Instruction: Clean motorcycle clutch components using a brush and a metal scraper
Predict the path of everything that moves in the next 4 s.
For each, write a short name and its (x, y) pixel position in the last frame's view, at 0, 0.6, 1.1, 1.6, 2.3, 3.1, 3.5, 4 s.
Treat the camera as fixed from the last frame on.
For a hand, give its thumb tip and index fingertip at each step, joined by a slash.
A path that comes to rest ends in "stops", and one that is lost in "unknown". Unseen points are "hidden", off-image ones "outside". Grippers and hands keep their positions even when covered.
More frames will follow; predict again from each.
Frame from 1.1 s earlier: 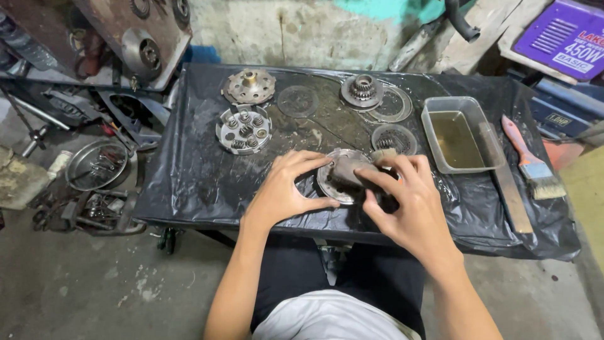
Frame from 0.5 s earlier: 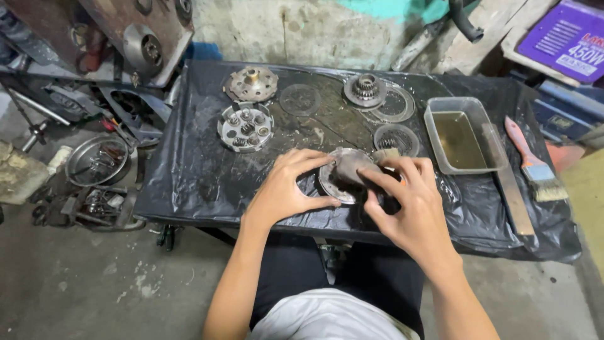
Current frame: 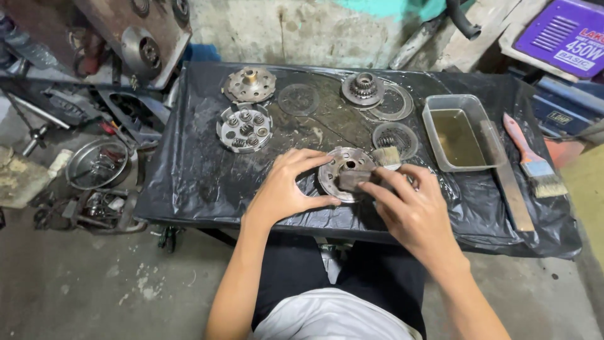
dark wire brush: (366, 180) (374, 181) (376, 179) (384, 176) (380, 176) (382, 180) (383, 183) (360, 152)
left hand: (340, 208)/(335, 159) (338, 208)/(335, 160) (339, 208)/(334, 160) (339, 208)/(335, 161) (339, 207)/(336, 160) (339, 209)/(335, 160) (339, 209)/(335, 155) (339, 208)/(316, 126)
right hand: (380, 195)/(366, 187) (392, 191)/(375, 185) (397, 189)/(379, 185) (391, 183)/(383, 166) (388, 187)/(378, 170) (385, 191)/(378, 173) (392, 199)/(382, 178) (370, 171)/(359, 155)

